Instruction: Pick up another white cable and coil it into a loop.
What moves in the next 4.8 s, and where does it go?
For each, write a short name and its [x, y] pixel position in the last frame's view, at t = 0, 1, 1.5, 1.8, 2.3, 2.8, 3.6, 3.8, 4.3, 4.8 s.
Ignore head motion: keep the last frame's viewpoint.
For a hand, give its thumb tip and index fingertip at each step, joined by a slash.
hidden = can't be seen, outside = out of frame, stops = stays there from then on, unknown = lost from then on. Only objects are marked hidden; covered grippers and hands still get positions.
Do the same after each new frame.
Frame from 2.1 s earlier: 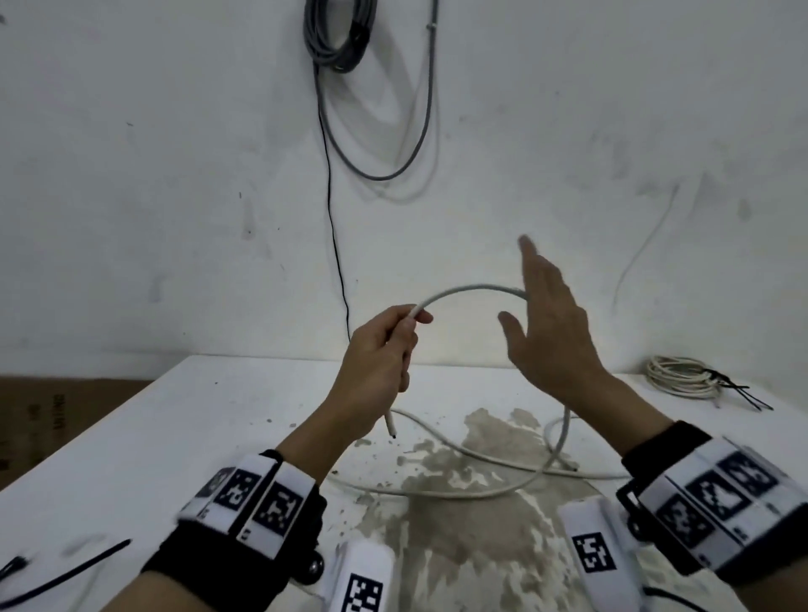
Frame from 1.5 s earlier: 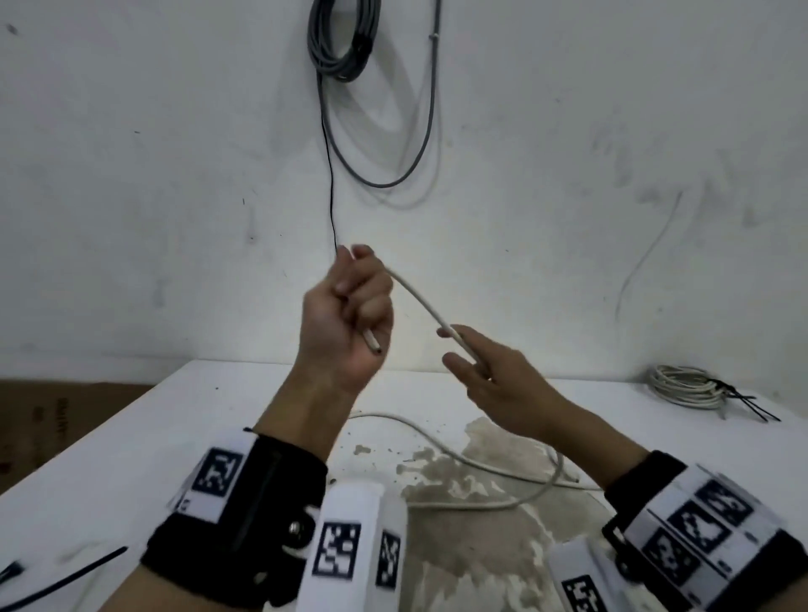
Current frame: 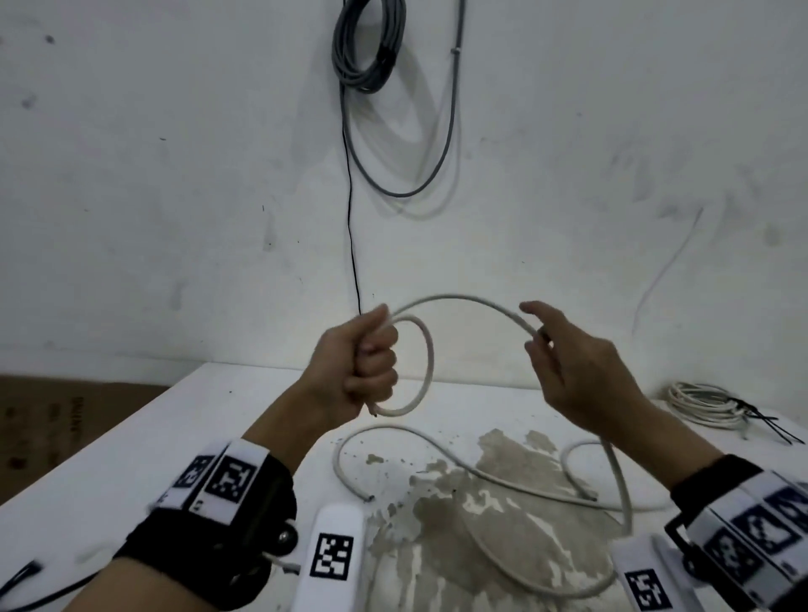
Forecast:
white cable: [461, 298] [426, 318] [403, 379] [401, 311] [371, 320] [388, 332] [420, 418] [418, 378] [351, 371] [352, 351]
left hand: [387, 310]/[364, 349] [358, 316]/[396, 317] [345, 287]/[359, 311] [445, 359]/[443, 361] [426, 375]/[413, 370] [461, 400]/[430, 386] [385, 403]/[329, 401] [356, 333]/[326, 365] [340, 317]/[338, 327] [407, 407]/[406, 398]
right hand: [529, 343]/[521, 313] [535, 361]/[542, 359] [477, 440]/[446, 416] [449, 450]/[423, 437] [479, 397]/[485, 412] [469, 387]/[476, 385] [490, 417]/[477, 371] [457, 438]/[453, 384] [446, 510]/[432, 491] [473, 425]/[458, 422]

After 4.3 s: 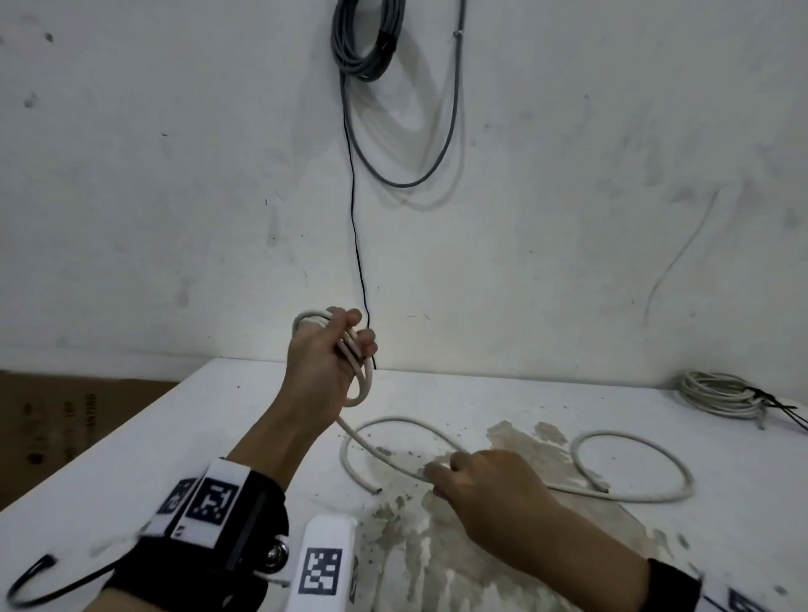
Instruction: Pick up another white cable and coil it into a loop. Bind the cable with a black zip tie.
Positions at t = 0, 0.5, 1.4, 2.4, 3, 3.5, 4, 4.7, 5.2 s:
white cable: [356, 363] [356, 344] [452, 511] [475, 458] [447, 481] [422, 489] [333, 547] outside outside
black zip tie: [53, 594] [53, 594] [53, 594] [53, 594] [53, 594] [53, 594] [53, 594] [53, 594] outside
left hand: [343, 309]/[342, 319] [413, 400]/[411, 390] unknown
right hand: [454, 502]/[439, 484] [480, 417]/[465, 414] [440, 387]/[419, 376] [493, 336]/[491, 389] [465, 357]/[481, 408] [450, 388]/[436, 392] [357, 443]/[369, 468] [80, 556]/[68, 556] [111, 470]/[98, 478]

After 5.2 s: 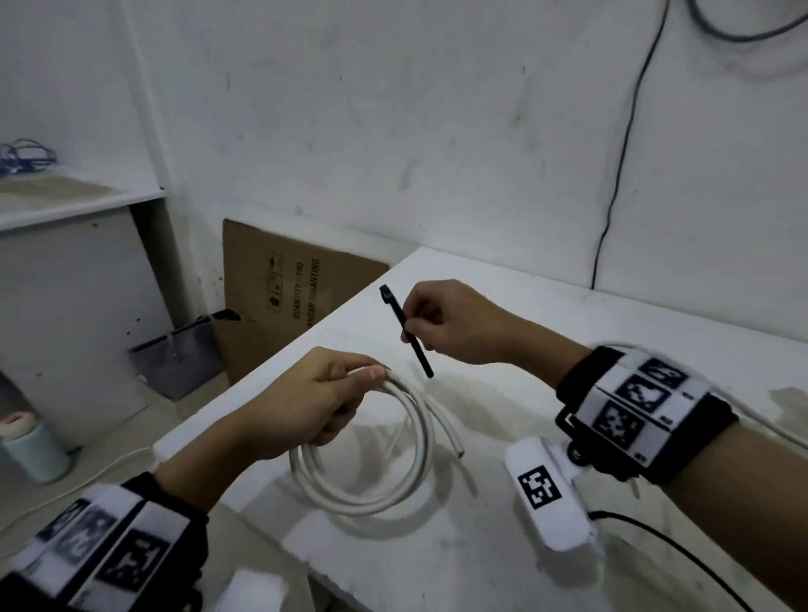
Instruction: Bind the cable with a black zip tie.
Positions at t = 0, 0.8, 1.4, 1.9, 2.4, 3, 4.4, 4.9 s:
white cable: [366, 502] [726, 487] [798, 530] [780, 515] [759, 494] [794, 506] [805, 380] outside
black zip tie: [407, 331] [754, 413] outside outside outside outside outside outside
left hand: [382, 366]/[400, 388] [735, 348]/[782, 374] outside outside [792, 361]/outside outside outside outside
right hand: [414, 322]/[409, 326] [786, 336]/[755, 374] [805, 372]/outside outside/[761, 374] outside outside outside outside

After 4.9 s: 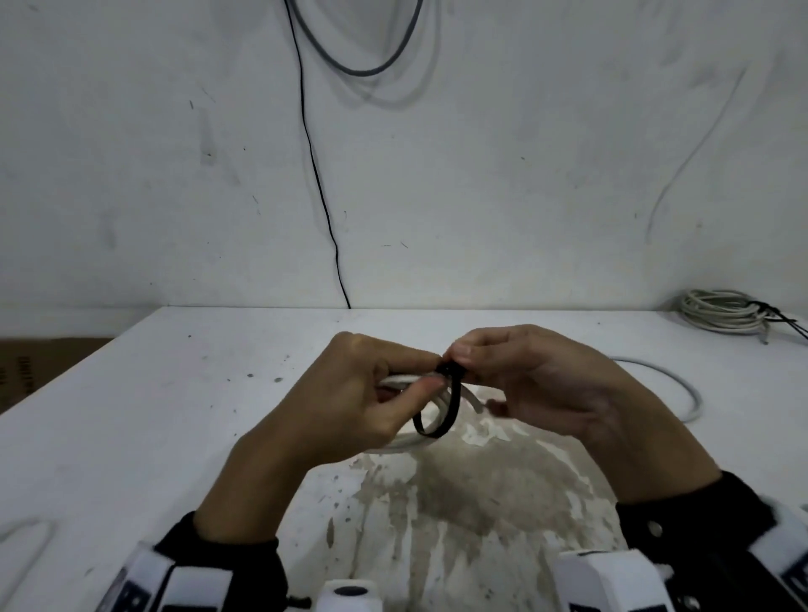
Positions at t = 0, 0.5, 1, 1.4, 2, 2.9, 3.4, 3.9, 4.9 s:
white cable: [401, 382] [414, 467] [447, 479] [463, 475] [453, 475] [424, 459] [408, 459] [413, 457] [449, 473]
black zip tie: [451, 401] [447, 343] [462, 316] [475, 316] [482, 332] [440, 330] [429, 332] [429, 329] [449, 329]
left hand: [441, 379]/[460, 370] [439, 348]/[455, 359] [425, 320]/[453, 339] [456, 326]/[470, 345] [475, 364]/[490, 337] [410, 310]/[441, 345] [397, 315]/[424, 321] [412, 318]/[439, 312] [416, 306]/[445, 327]
right hand: [460, 360]/[455, 364] [465, 306]/[448, 325] [464, 287]/[458, 313] [465, 295]/[465, 316] [479, 308]/[484, 318] [463, 287]/[460, 333] [433, 329]/[422, 348] [444, 300]/[426, 338] [460, 289]/[458, 366]

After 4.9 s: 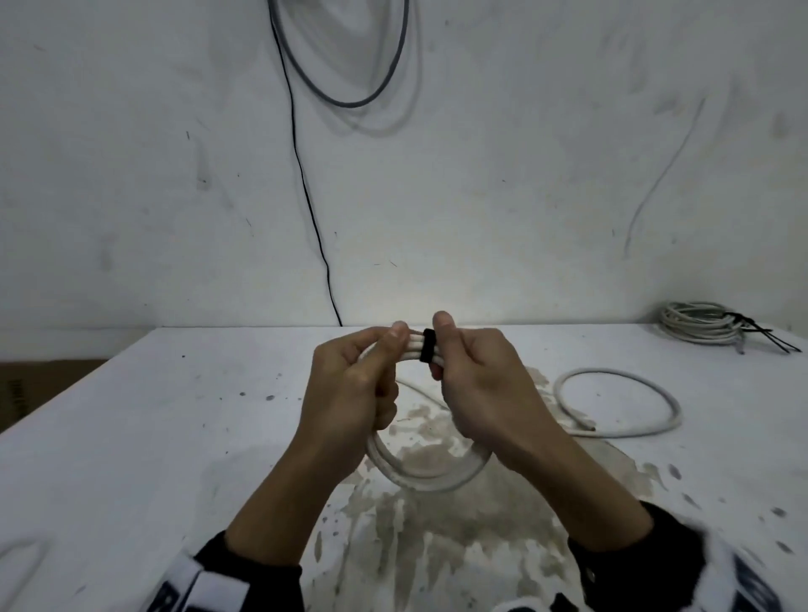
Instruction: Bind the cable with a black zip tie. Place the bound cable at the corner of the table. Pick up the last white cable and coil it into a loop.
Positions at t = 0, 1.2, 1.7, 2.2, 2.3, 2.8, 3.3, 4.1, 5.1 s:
white cable: [429, 482] hidden hidden [712, 308] stops
black zip tie: [428, 344] hidden hidden [698, 287] stops
white cable: [600, 434] [600, 434] [600, 434] [600, 434] [600, 434] [337, 402] [349, 315] [378, 283] [435, 412]

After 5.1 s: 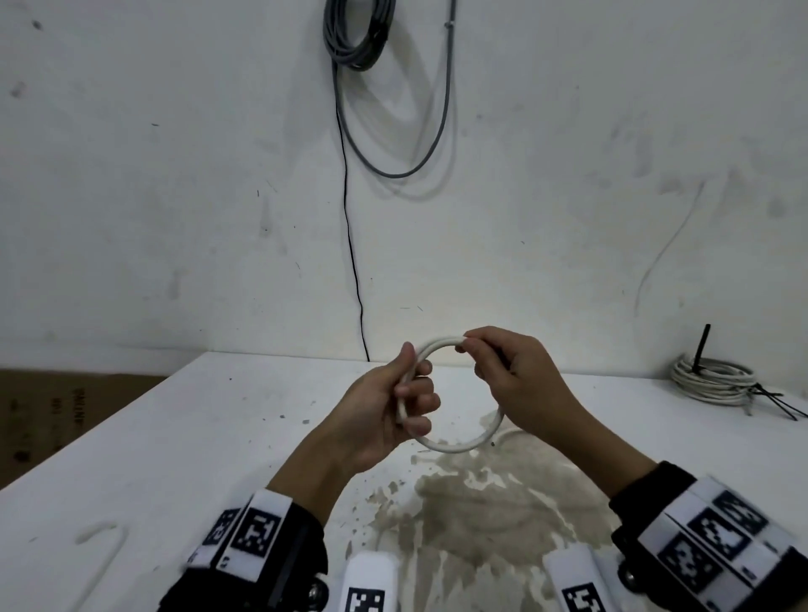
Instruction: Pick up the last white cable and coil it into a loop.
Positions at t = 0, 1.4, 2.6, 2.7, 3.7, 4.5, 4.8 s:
white cable: [452, 447] [363, 297] [426, 365] [412, 347] [399, 357] [452, 411] [453, 433]
left hand: [413, 341]/[423, 372] [413, 366]/[393, 366] [348, 313]/[335, 346] [327, 304]/[323, 331] [371, 307]/[429, 374] unknown
right hand: [466, 341]/[458, 357] [477, 382]/[464, 383] [444, 384]/[427, 347] [439, 404]/[423, 343] [398, 390]/[397, 433] [401, 473]/[426, 339] [423, 489]/[433, 346]

